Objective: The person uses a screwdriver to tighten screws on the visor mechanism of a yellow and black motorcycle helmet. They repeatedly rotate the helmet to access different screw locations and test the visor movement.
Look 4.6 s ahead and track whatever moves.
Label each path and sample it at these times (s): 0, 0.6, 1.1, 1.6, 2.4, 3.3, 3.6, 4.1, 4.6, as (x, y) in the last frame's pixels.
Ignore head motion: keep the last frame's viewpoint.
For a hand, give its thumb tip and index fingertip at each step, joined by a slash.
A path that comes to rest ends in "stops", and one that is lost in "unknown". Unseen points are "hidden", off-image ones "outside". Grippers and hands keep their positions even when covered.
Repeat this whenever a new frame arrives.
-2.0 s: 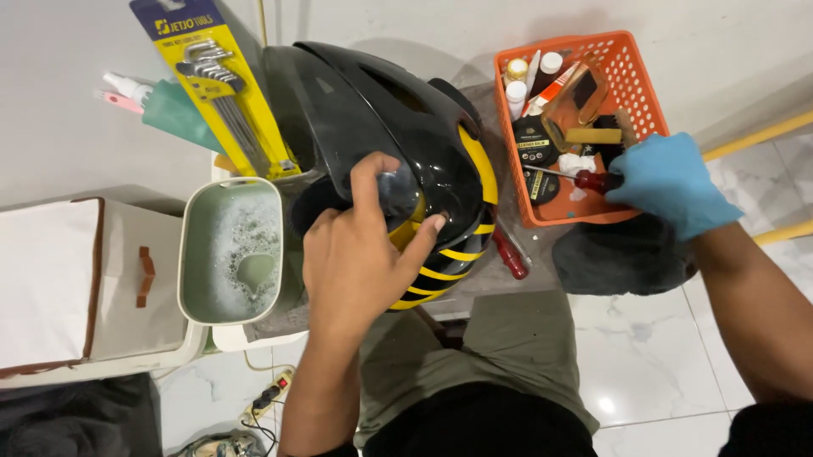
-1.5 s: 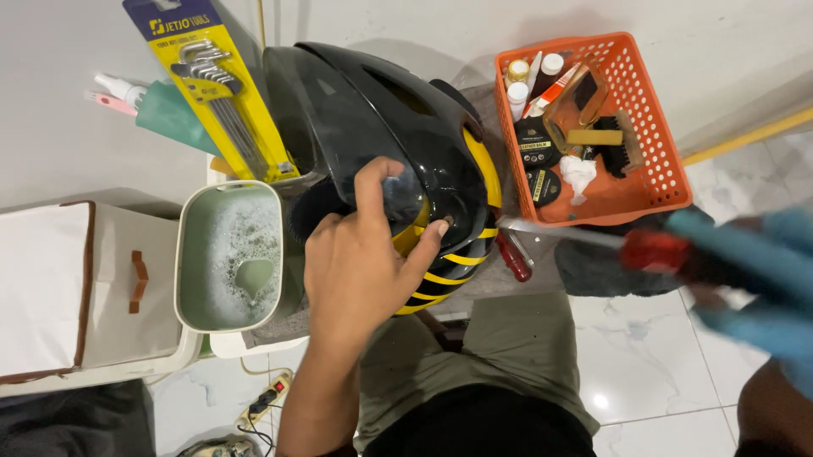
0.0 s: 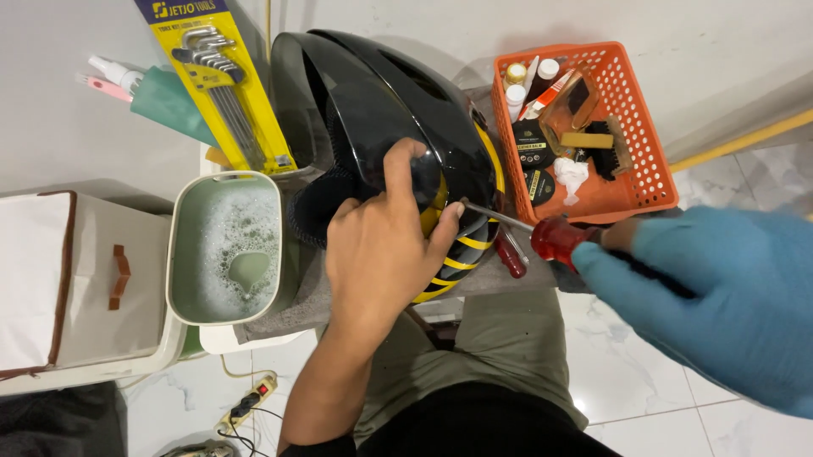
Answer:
screwdriver with red and black handle: (559, 240) (571, 228) (551, 219) (559, 207) (563, 210) (567, 225) stops
left hand: (452, 206)/(414, 155) (446, 221)/(415, 155) (443, 202)/(331, 113) (363, 147)/(272, 98) (349, 158)/(336, 170) (386, 160)/(350, 104) (416, 173)/(356, 112) (423, 181)/(358, 111) (428, 181)/(360, 109)
right hand: (607, 301)/(579, 220) (606, 287)/(578, 171) (597, 276)/(573, 192) (599, 254)/(580, 164) (616, 256)/(615, 198) (627, 279)/(593, 196) (637, 273)/(597, 198) (612, 275)/(583, 170) (616, 285)/(602, 194)

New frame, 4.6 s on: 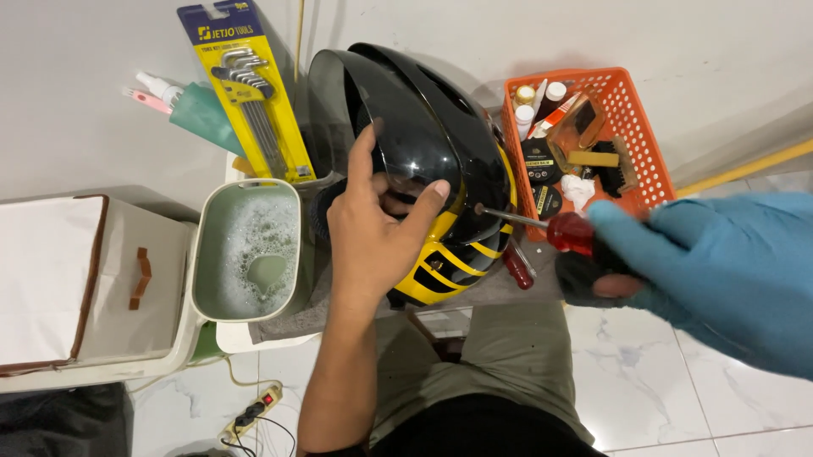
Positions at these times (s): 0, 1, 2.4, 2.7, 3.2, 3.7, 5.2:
yellow and black motorcycle helmet: (412, 171) (414, 171) (416, 174) (418, 176) (427, 167) stops
screwdriver with red and black handle: (569, 232) (583, 229) (609, 229) (606, 232) (622, 246) (626, 250) (615, 255)
left hand: (441, 187)/(382, 123) (472, 221)/(382, 119) (485, 252)/(390, 134) (490, 252)/(395, 135) (493, 259)/(416, 141) (500, 259)/(434, 142) (495, 252)/(421, 126)
right hand: (615, 288)/(602, 203) (626, 281)/(636, 215) (644, 257)/(667, 239) (720, 258)/(625, 213) (700, 290)/(618, 248) (708, 278)/(637, 241) (653, 297)/(638, 233)

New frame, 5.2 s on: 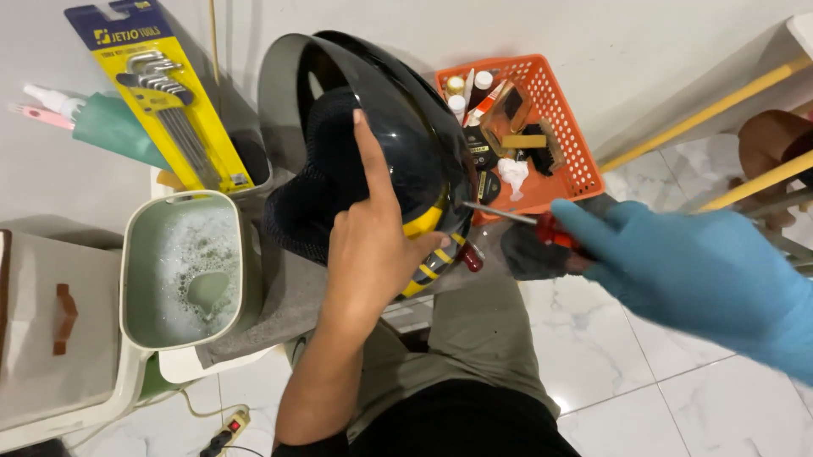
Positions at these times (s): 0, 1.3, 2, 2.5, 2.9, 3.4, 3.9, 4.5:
yellow and black motorcycle helmet: (371, 163) (386, 157) (385, 157) (393, 165) (384, 167) (384, 153) (388, 167) (385, 149)
screwdriver with red and black handle: (551, 228) (567, 226) (531, 171) stops
left hand: (443, 238)/(355, 120) (446, 239)/(361, 110) (388, 177)/(378, 189) (395, 198)/(399, 206) (309, 115)/(236, 36) (268, 108)/(281, 49) (221, 180)/(256, 96) (354, 243)/(270, 153)
right hand: (588, 263)/(568, 206) (596, 255)/(587, 210) (553, 174)/(538, 151) (428, 259)/(489, 130) (415, 247)/(479, 131) (382, 273)/(357, 244) (438, 282)/(424, 261) (440, 196)/(457, 83)

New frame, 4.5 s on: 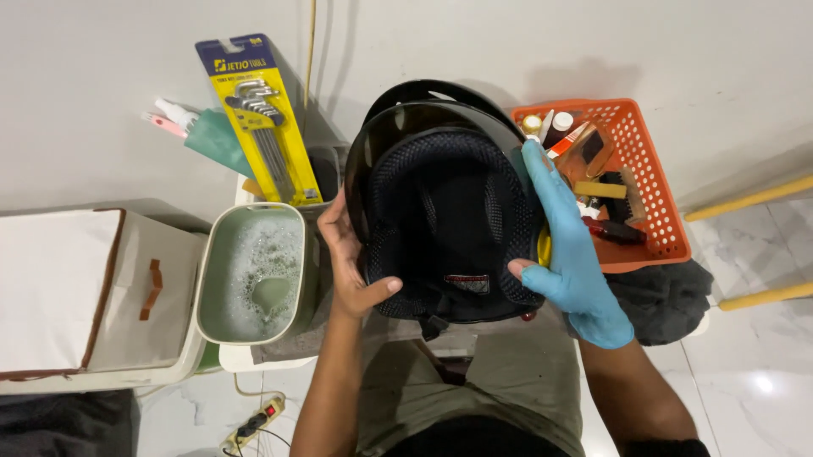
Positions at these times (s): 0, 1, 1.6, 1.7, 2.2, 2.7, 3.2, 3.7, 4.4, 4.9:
yellow and black motorcycle helmet: (447, 203) (443, 216) (447, 241) (443, 246) (424, 259) (416, 226) (417, 227) (429, 231) (451, 231) (451, 215)
left hand: (403, 287)/(338, 190) (379, 247)/(343, 189) (339, 292)/(349, 241) (326, 285)/(351, 246) (392, 146)/(416, 125) (399, 114)/(416, 97) (425, 142)/(451, 117) (454, 151)/(489, 131) (457, 147)/(484, 123) (423, 142)/(441, 106)
right hand: (496, 261)/(530, 149) (507, 199)/(520, 141) (503, 239)/(529, 160) (458, 248)/(465, 172) (449, 150)/(389, 145) (455, 131)/(406, 125) (469, 170)/(425, 167) (512, 200)/(464, 198) (475, 177)/(457, 152) (635, 245)/(630, 236)

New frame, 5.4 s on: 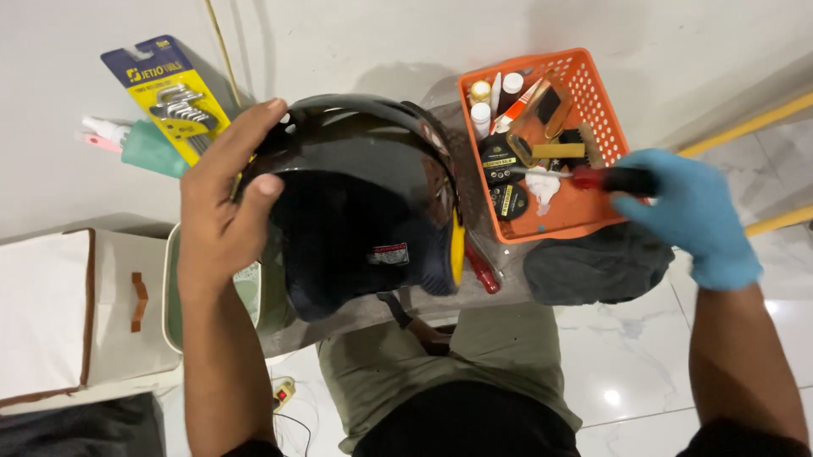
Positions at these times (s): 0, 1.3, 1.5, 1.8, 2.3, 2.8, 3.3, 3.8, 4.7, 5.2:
yellow and black motorcycle helmet: (358, 203) (349, 215) (351, 217) (359, 227) (358, 230) (356, 225) (349, 221) (356, 210) (363, 219) (375, 224)
screwdriver with red and black handle: (587, 179) (551, 258) (555, 263) (567, 272) (569, 274) (567, 252) (643, 210) (602, 208) (550, 206) (550, 206)
left hand: (272, 174)/(278, 111) (232, 215)/(258, 141) (240, 225)/(266, 149) (268, 247)/(291, 166) (279, 254)/(303, 168) (266, 210)/(289, 139) (249, 188)/(279, 140) (278, 170)/(290, 142) (326, 287)/(333, 246) (300, 396)/(205, 256)
right hand: (624, 199)/(610, 173) (590, 261)/(585, 283) (598, 267)/(615, 298) (607, 252)/(609, 305) (607, 246)/(595, 314) (598, 268)/(597, 248) (693, 227)/(662, 194) (514, 260)/(508, 219) (419, 268)/(520, 196) (459, 287)/(488, 194)

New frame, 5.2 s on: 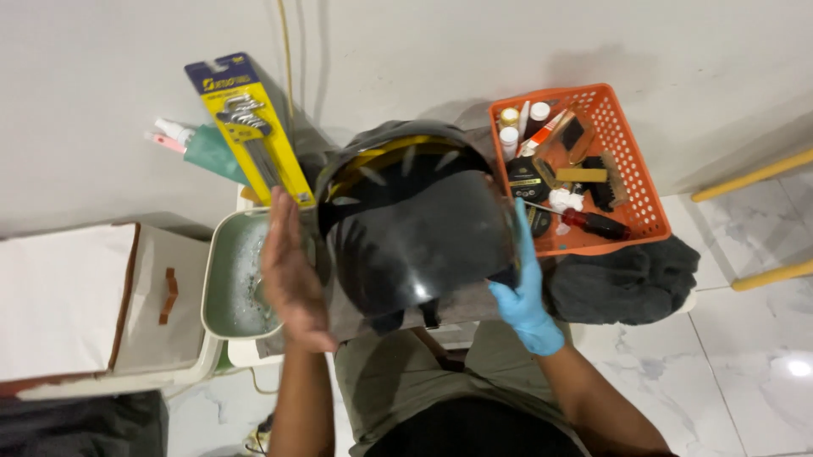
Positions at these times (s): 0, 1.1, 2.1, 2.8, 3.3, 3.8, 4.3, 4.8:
yellow and black motorcycle helmet: (413, 222) (419, 201) (392, 182) (372, 192) (386, 197) (377, 217) (372, 213) (373, 235)
left hand: (346, 358)/(280, 224) (415, 299)/(346, 234) (294, 172)/(291, 123) (309, 179)/(297, 133) (324, 171)/(311, 129) (298, 210)/(298, 151) (356, 282)/(286, 192) (359, 336)/(318, 252)
right hand: (488, 284)/(517, 202) (508, 204)/(534, 162) (454, 184)/(460, 160) (425, 296)/(491, 198) (479, 186)/(475, 158) (494, 226)/(494, 114) (444, 190)/(450, 108) (470, 257)/(480, 176)

